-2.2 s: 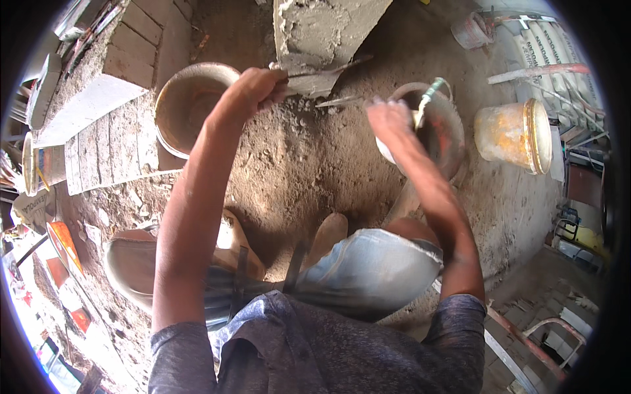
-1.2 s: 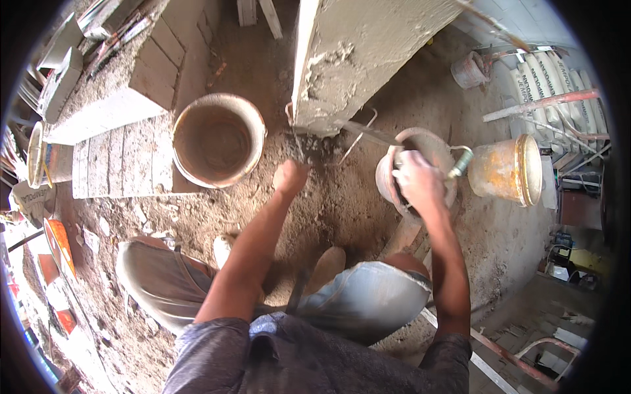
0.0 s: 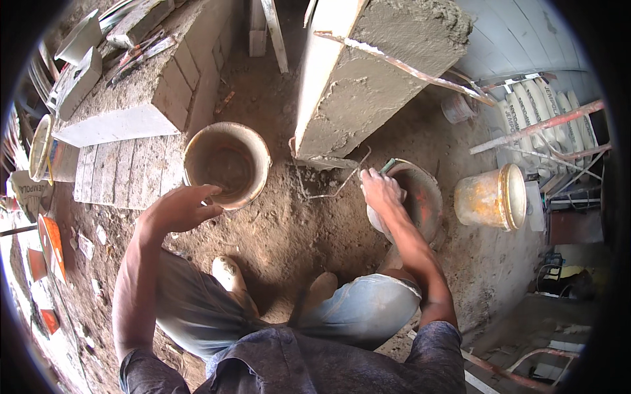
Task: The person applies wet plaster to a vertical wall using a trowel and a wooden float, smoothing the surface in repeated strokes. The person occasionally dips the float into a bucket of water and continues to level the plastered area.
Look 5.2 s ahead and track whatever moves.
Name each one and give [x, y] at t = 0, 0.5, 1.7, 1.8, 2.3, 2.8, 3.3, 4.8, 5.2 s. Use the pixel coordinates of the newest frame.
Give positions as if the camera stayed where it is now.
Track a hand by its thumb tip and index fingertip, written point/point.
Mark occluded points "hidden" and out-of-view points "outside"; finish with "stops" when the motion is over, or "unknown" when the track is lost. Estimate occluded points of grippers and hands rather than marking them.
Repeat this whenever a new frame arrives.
steel trowel with wooden handle: [337, 164] [380, 159] [329, 143] [329, 142] [336, 161] [377, 96] [393, 103] [357, 138] [424, 135]
left hand: [219, 211]/[217, 189] [218, 207]/[218, 184] [223, 204]/[222, 183] [224, 204]/[222, 183] [223, 198]/[225, 175] [235, 194]/[237, 172] [235, 193]/[238, 172] [221, 179]/[226, 156] [298, 92]/[317, 48]
right hand: [365, 184]/[368, 176] [402, 185]/[406, 176] [351, 174]/[358, 166] [350, 171]/[357, 163] [360, 182]/[366, 176] [405, 143]/[414, 135] [407, 155]/[416, 150] [384, 160]/[392, 153] [425, 167]/[436, 168]

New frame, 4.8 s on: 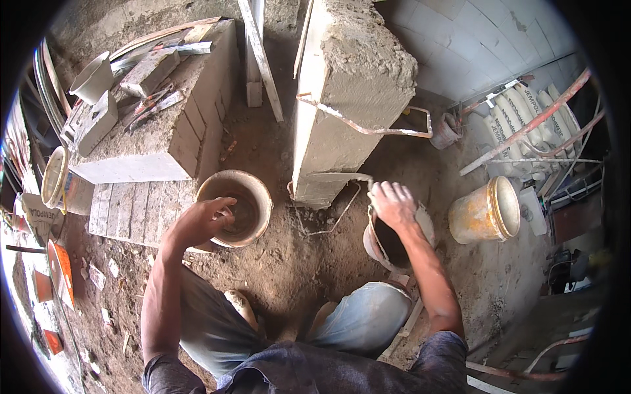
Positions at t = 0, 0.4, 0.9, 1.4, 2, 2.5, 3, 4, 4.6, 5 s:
steel trowel with wooden handle: [345, 177] [401, 166] [377, 162] [392, 114] [371, 129] [388, 65] [357, 51] [356, 103] [347, 124] [336, 190]
bent rusty rebar clamp: [373, 131] [373, 131] [378, 129] [361, 190] [369, 190] [375, 192] [372, 192] [371, 123] [339, 98] [369, 111]
left hand: [231, 218]/[234, 199] [287, 148]/[297, 113] [332, 141]/[351, 112] [314, 193]/[337, 171] [326, 218]/[347, 188] [332, 222]/[354, 188] [334, 215]/[351, 182] [350, 140]/[356, 121] [338, 120]/[342, 107] [336, 154]/[337, 109]
right hand: [370, 194]/[377, 186] [405, 195]/[415, 194] [385, 192]/[394, 191] [424, 166]/[431, 161] [411, 153]/[418, 141] [422, 119]/[435, 110] [395, 110]/[410, 103] [370, 170]/[381, 162] [360, 169]/[371, 172] [366, 214]/[369, 205]

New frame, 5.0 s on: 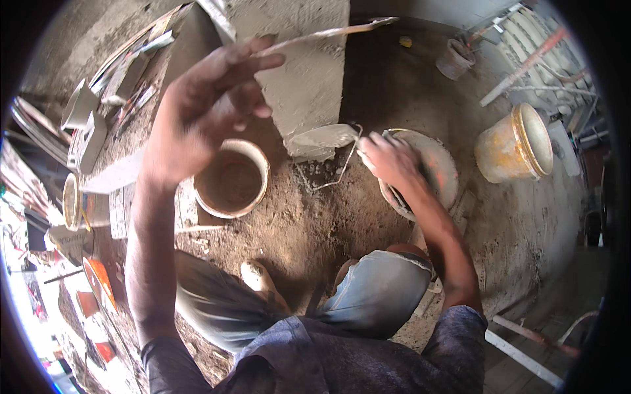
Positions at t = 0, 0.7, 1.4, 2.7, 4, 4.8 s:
steel trowel with wooden handle: [330, 136] [436, 191] stops
long wooden float: [429, 294] [429, 294] [585, 161] [335, 80] [332, 114] [332, 117]
left hand: [251, 91]/[253, 43] [188, 151]/[184, 135] [178, 58]/[178, 37] [155, 138]/[147, 128] [165, 136]/[154, 128] [180, 133]/[173, 120]
right hand: [368, 157]/[370, 146] [439, 257]/[455, 261] [536, 180]/[555, 178] [300, 96]/[324, 96] [315, 107]/[331, 109] [315, 116]/[332, 118]

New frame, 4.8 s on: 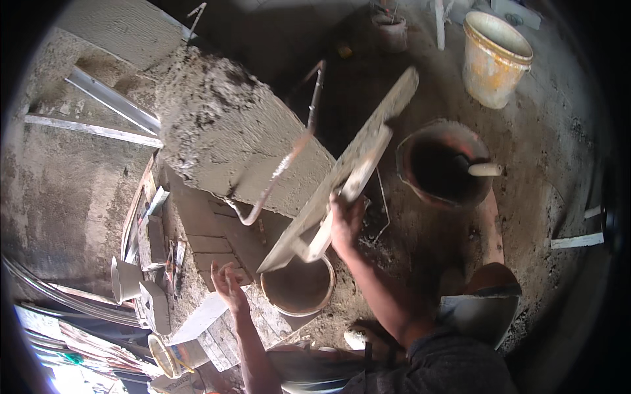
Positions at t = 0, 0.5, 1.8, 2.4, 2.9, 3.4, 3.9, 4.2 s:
long wooden float: [343, 174] [333, 180] [332, 152] [327, 171] [316, 130] [332, 144] [324, 171] [329, 152]
bent rusty rebar clamp: [288, 160] [288, 160] [281, 157] [278, 157] [309, 145] [284, 167] [284, 159] [281, 163]
left hand: [229, 268]/[216, 260] [220, 268]/[209, 260] [245, 233]/[234, 209] [248, 236]/[230, 215] [271, 242]/[261, 222] [256, 234]/[240, 214] [252, 234]/[237, 210] [247, 234]/[232, 209]
right hand: [329, 191]/[344, 180] [329, 190]/[337, 180] [318, 182]/[333, 168] [314, 181]/[326, 165] [294, 184]/[315, 164] [310, 170]/[321, 165] [301, 175]/[318, 169] [320, 177]/[330, 166]

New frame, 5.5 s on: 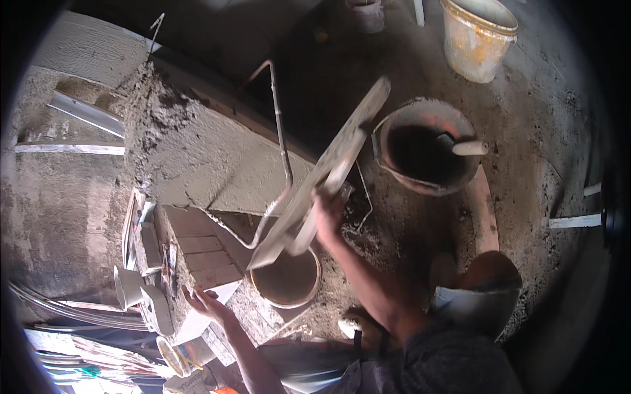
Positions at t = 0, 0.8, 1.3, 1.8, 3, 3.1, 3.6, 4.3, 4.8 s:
long wooden float: [325, 177] [319, 183] [300, 187] [317, 159] [315, 168] [325, 186] [290, 189] [318, 175] [302, 194]
left hand: [196, 287]/[182, 286] [198, 284]/[190, 282] [203, 284]/[198, 278] [208, 276]/[200, 271] [203, 281]/[198, 276] [202, 284]/[196, 280] [210, 279]/[208, 273] [211, 278]/[220, 278] [208, 279]/[218, 279]
right hand: [309, 183]/[315, 184] [309, 189]/[312, 189] [298, 193]/[301, 183] [309, 185]/[314, 183] [312, 180]/[310, 183] [302, 189]/[311, 189] [288, 184]/[301, 175] [299, 180]/[310, 173] [297, 182]/[302, 181]

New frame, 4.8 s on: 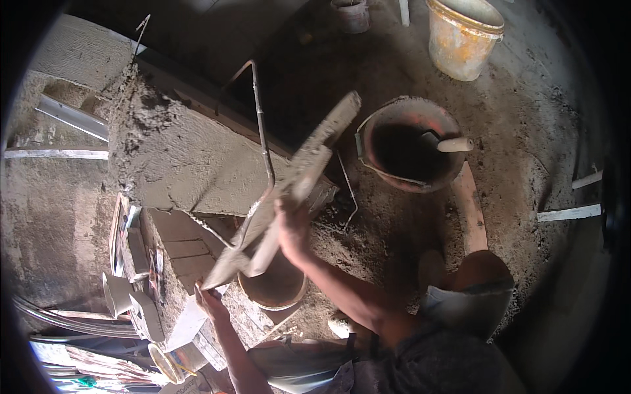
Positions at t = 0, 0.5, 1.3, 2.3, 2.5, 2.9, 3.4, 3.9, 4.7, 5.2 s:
long wooden float: [286, 195] [352, 153] [378, 147] [255, 138] [241, 143] [244, 141] [258, 153] [245, 143] [234, 148] [265, 157]
bent rusty rebar clamp: [270, 182] [270, 182] [256, 198] [195, 164] [195, 145] [192, 161] [191, 171] [195, 161] [181, 176] [190, 169]
left hand: [196, 284]/[206, 283] [200, 265]/[217, 254] [227, 222]/[256, 226] [177, 234]/[169, 225] [176, 234]/[168, 225] [170, 234]/[166, 221] [178, 237]/[167, 219] stops
right hand: [281, 183]/[286, 182] [363, 143]/[368, 141] [389, 140]/[399, 129] [232, 161]/[256, 154] [222, 171]/[247, 157] [228, 168]/[250, 154] [239, 168]/[260, 159] [219, 182]/[242, 170] [219, 190]/[243, 175] [249, 174]/[269, 162]

